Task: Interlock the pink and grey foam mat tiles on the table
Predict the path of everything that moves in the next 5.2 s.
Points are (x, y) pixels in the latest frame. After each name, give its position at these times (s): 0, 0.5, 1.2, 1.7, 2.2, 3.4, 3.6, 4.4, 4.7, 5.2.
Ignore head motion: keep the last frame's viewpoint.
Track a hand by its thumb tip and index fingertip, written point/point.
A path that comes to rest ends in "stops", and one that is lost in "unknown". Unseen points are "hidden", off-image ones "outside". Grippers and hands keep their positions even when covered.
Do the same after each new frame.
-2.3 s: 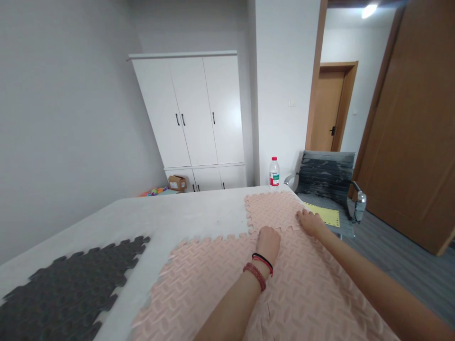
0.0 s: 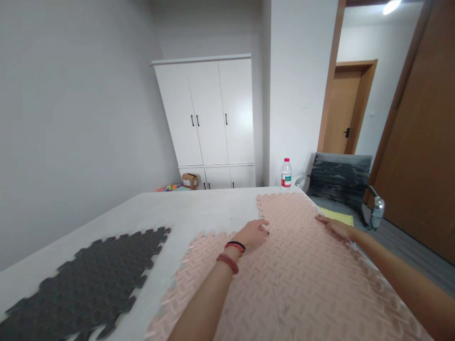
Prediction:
dark grey foam mat tile: (100, 277) (82, 286) (187, 204) (239, 215) (234, 213) (236, 212) (236, 212) (234, 213) stops
left hand: (266, 234)/(266, 226) (120, 308)/(108, 324) (159, 237)/(156, 237) (201, 230)/(205, 228) (196, 231)/(200, 230) (217, 231)/(218, 223) (219, 231)/(219, 223) unknown
right hand: (327, 227)/(316, 219) (315, 225)/(313, 218) (317, 224)/(314, 217) (316, 223)/(314, 217) (316, 223)/(314, 216) (317, 224)/(314, 217) (317, 223)/(314, 217) (258, 230)/(261, 222) (257, 229)/(261, 221) (261, 229)/(262, 221)

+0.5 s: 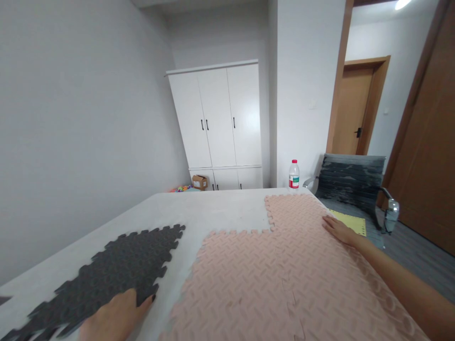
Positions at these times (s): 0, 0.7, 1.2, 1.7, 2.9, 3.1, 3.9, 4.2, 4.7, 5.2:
dark grey foam mat tile: (117, 270) (201, 202) (248, 213) (243, 212) stops
left hand: (148, 291)/(139, 304) (179, 230)/(176, 230) (214, 226)/(217, 225) (209, 227)/(213, 227) (228, 229)/(229, 220) (230, 228)/(229, 221) unknown
right hand: (324, 224)/(322, 218) (325, 224)/(323, 217) (324, 223)/(322, 217) (325, 222)/(322, 216) (325, 223)/(323, 217) (325, 223)/(322, 217) (267, 227)/(270, 221) (266, 227)/(269, 219) (270, 227)/(271, 220) (272, 227)/(271, 221)

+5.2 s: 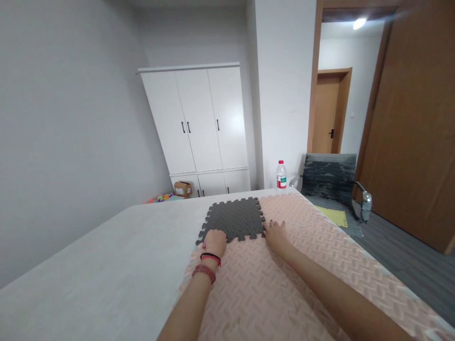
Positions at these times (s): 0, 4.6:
left hand: (229, 245)/(224, 241) (237, 224)/(227, 227)
right hand: (266, 232)/(264, 225) (260, 227)/(257, 216)

